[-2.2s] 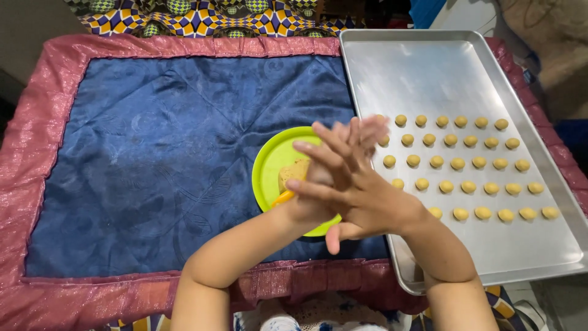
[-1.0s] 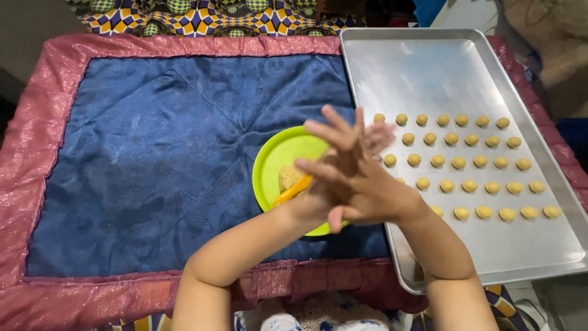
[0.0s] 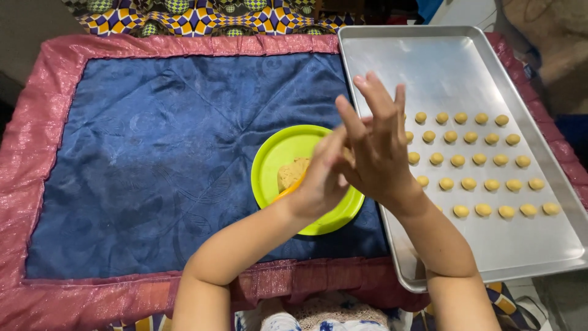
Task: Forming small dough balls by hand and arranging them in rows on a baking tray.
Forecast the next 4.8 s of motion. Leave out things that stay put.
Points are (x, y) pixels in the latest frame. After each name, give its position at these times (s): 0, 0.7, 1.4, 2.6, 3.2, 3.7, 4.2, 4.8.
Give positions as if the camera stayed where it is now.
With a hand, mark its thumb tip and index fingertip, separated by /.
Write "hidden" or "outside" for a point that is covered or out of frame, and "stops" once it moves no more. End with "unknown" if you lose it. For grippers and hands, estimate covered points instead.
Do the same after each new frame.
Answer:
left hand: (349, 128)/(370, 132) (356, 133)/(375, 119) (360, 142)/(373, 121) (360, 152)/(375, 117) (358, 153)/(371, 124) (358, 150)/(368, 127) (357, 153)/(369, 128) (357, 157)/(372, 123)
right hand: (324, 156)/(333, 104) (345, 138)/(357, 110) (347, 141)/(359, 124) (350, 139)/(352, 135) (348, 137)/(350, 135) (345, 138)/(351, 131) (344, 142)/(348, 136) (345, 143)/(344, 141)

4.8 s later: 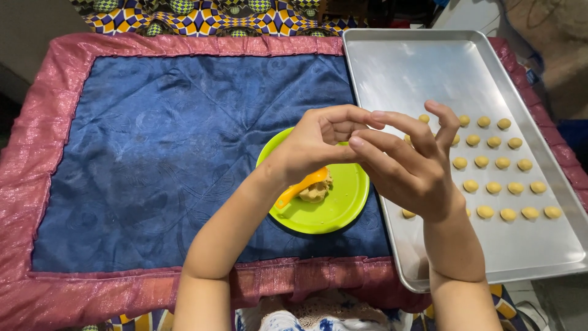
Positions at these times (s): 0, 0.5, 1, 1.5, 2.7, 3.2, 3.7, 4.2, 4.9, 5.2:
right hand: (350, 143)/(350, 141) (350, 146)/(352, 142) (350, 149)/(357, 143) (355, 148)/(361, 144) (351, 152)/(360, 147) (352, 158)/(365, 152) (350, 156)/(355, 153) (353, 155)/(354, 152) (352, 151)/(358, 146) (355, 148)/(355, 146)

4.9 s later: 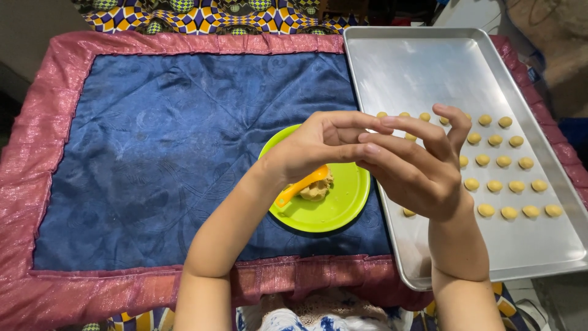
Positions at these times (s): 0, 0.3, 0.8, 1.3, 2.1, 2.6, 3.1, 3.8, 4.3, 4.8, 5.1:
small yellow dough ball: hidden hidden hidden (374, 145) (578, 152) (573, 175) (556, 176) (552, 211) stops
orange plastic measuring spoon: (303, 183) (303, 183) (303, 183) (303, 183) hidden hidden hidden (314, 163) (300, 158) (281, 148) (284, 149)
left hand: (366, 157)/(386, 128) (367, 156)/(384, 124) (369, 159)/(388, 123) (365, 142)/(383, 117) (416, 210)/(430, 191) (423, 195)/(429, 182) (419, 190)/(426, 175) (315, 166)/(312, 152) (303, 162)/(300, 157) (283, 150)/(282, 143) (285, 151)/(283, 145)
right hand: (353, 150)/(360, 145) (356, 147)/(357, 145) (357, 153)/(362, 145) (359, 138)/(372, 132) (572, 165)/(585, 143) (568, 183)/(570, 172) (556, 192)/(558, 170) (378, 166)/(367, 144) (330, 181)/(324, 156) (327, 166)/(324, 158) (327, 161)/(325, 156)

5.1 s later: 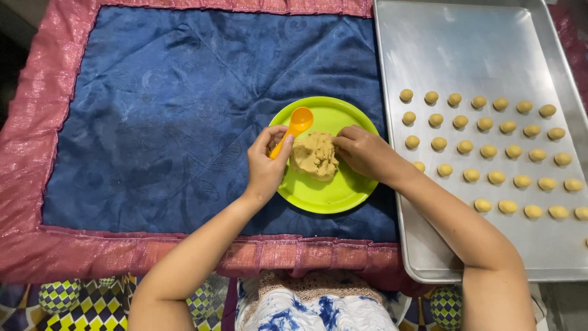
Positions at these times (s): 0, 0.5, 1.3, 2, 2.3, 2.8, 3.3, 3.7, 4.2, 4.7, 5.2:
small rough piece of dough: hidden (334, 147) (340, 145) (350, 137) (354, 142) (365, 139) (356, 142) (361, 142) (348, 151) (358, 141) (357, 135)
right hand: (337, 150)/(335, 144) (339, 149)/(330, 138) (342, 147)/(328, 135) (349, 154)/(336, 123) (352, 144)/(339, 144) (347, 151)/(349, 146) (345, 158)/(338, 147) (347, 156)/(346, 154) (347, 154)/(334, 161) (353, 158)/(343, 110) (358, 148)/(339, 114)

